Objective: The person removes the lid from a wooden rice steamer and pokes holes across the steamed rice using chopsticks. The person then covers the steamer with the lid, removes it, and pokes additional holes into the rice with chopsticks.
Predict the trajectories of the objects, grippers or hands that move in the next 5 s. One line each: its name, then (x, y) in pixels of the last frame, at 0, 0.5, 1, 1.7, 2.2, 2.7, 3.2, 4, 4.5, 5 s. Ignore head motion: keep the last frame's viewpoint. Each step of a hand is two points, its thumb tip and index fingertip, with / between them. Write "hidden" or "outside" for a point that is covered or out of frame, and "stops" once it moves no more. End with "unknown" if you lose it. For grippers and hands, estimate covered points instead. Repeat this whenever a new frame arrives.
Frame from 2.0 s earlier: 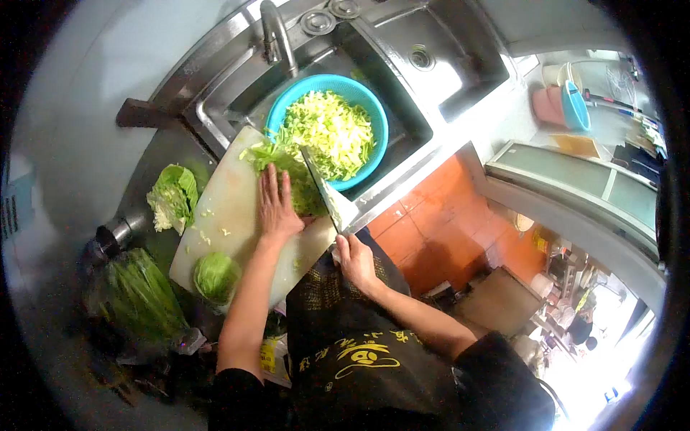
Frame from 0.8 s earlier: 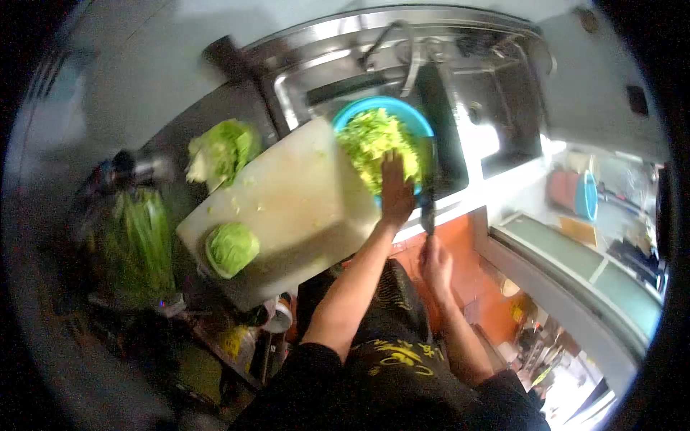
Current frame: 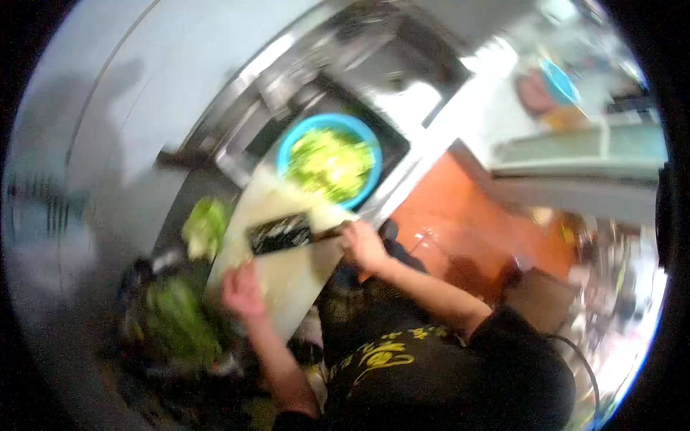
left hand: (222, 276)/(229, 272) (462, 87)/(455, 86) (558, 198)/(556, 198) (588, 218)/(589, 217) (605, 186)/(606, 185) (607, 175)/(607, 178) (612, 166)/(608, 167) (621, 187)/(619, 186) unknown
right hand: (347, 243)/(344, 232) (525, 227)/(524, 225) (559, 256)/(556, 256) (604, 253)/(603, 253) (617, 218)/(616, 218) (621, 189)/(620, 188) (616, 190)/(615, 190) (618, 177)/(617, 177) (623, 174)/(622, 173) (622, 183)/(621, 183)

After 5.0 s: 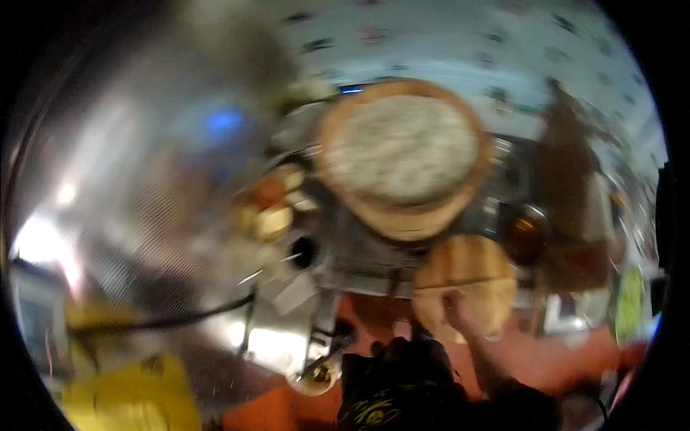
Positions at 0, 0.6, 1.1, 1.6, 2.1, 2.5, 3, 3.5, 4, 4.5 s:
pair of long wooden chopsticks: (534, 284) (534, 284) (534, 284) (530, 276) (534, 292) (555, 286) (340, 264) (361, 273) (441, 162) (395, 121)
left hand: (109, 382)/(96, 370) (376, 312)/(362, 304) (394, 294)/(398, 299) (364, 280)/(377, 287) (346, 287)/(355, 293) (418, 318)/(425, 310) (344, 271)/(352, 281) (332, 301)/(352, 293) (314, 268)/(317, 273) (311, 263)/(313, 269)
right hand: (446, 302)/(446, 300) (482, 289)/(482, 289) (493, 308)/(493, 311) (527, 296)/(535, 299) (530, 332)/(529, 334) (508, 354)/(507, 352) (414, 350)/(430, 338) (409, 344)/(432, 338) (547, 153)/(559, 166) (390, 52)/(411, 71)

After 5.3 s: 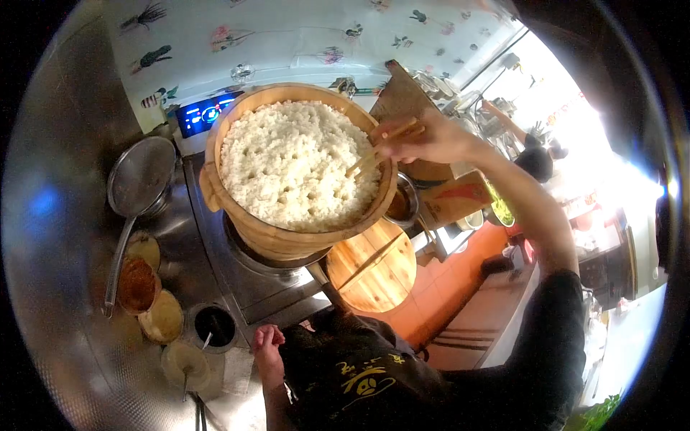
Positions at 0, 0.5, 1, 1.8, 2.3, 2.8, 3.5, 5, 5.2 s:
pair of long wooden chopsticks: (379, 149) (365, 165) (361, 164) (360, 168) (373, 159) (459, 119) (390, 166) (350, 188) (353, 184)
left hand: (268, 328)/(273, 330) (335, 295)/(338, 301) (339, 299)/(338, 299) stops
right hand: (391, 148)/(389, 144) (386, 155)/(394, 146) (370, 160)/(386, 157) (368, 165)/(373, 154) (370, 166)/(365, 161) (512, 79)/(497, 78) (397, 162)/(390, 154) (371, 187)/(379, 178) (365, 185)/(371, 176)

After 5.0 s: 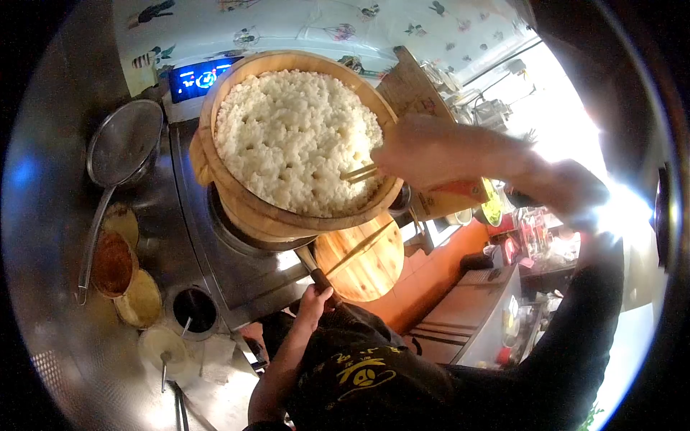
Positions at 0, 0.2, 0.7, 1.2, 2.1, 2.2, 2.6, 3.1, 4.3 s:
pair of long wooden chopsticks: (367, 171) (371, 168) (402, 151) (482, 90) (349, 129) (342, 136) (335, 139) (350, 131) (457, 76)
right hand: (391, 173)/(400, 164) (385, 171)/(390, 161) (408, 153)/(399, 144) (538, 60)/(520, 55) (366, 122)/(376, 109) (358, 128)/(373, 119) (346, 131)/(364, 121) (349, 134)/(349, 127) (513, 26)/(497, 38)

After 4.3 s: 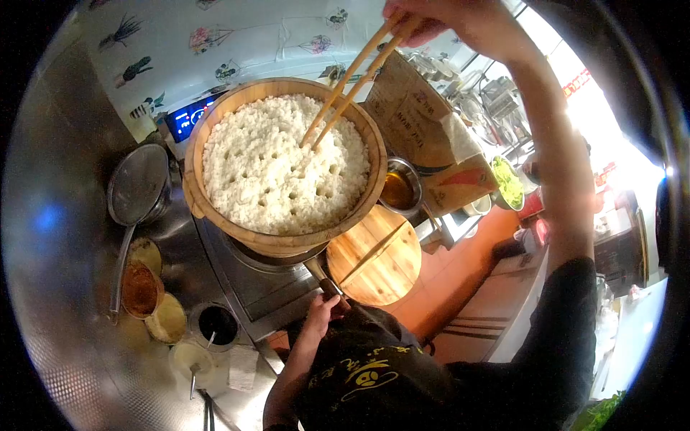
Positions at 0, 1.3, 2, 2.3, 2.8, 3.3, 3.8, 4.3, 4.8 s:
pair of long wooden chopsticks: (356, 78) (304, 136) (320, 116) (362, 45) (318, 49) (285, 105) (286, 118) (278, 111) (308, 40)
right hand: outside/(394, 15) (324, 129)/(338, 116) (311, 125)/(312, 124) outside/(378, 3) outside/(333, 12) (267, 105)/(276, 101) (287, 106)/(307, 106) (267, 95)/(285, 105) outside

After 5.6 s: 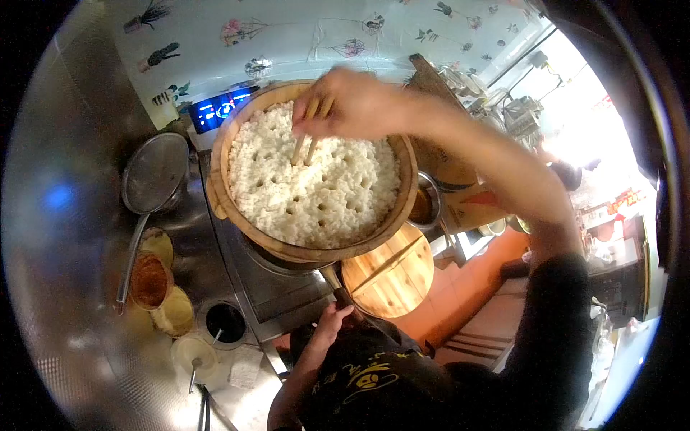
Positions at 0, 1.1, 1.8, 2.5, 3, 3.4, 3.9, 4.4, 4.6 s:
pair of long wooden chopsticks: (310, 127) (299, 149) (390, 108) (349, 144) (279, 200) (282, 205) (279, 207) (282, 204) (278, 209)
right hand: (302, 130)/(304, 121) (293, 152)/(296, 141) outside (394, 82)/(373, 78) (278, 189)/(278, 175) (300, 190)/(311, 175) (287, 202)/(301, 179) (289, 189)/(301, 179) (283, 197)/(295, 182)

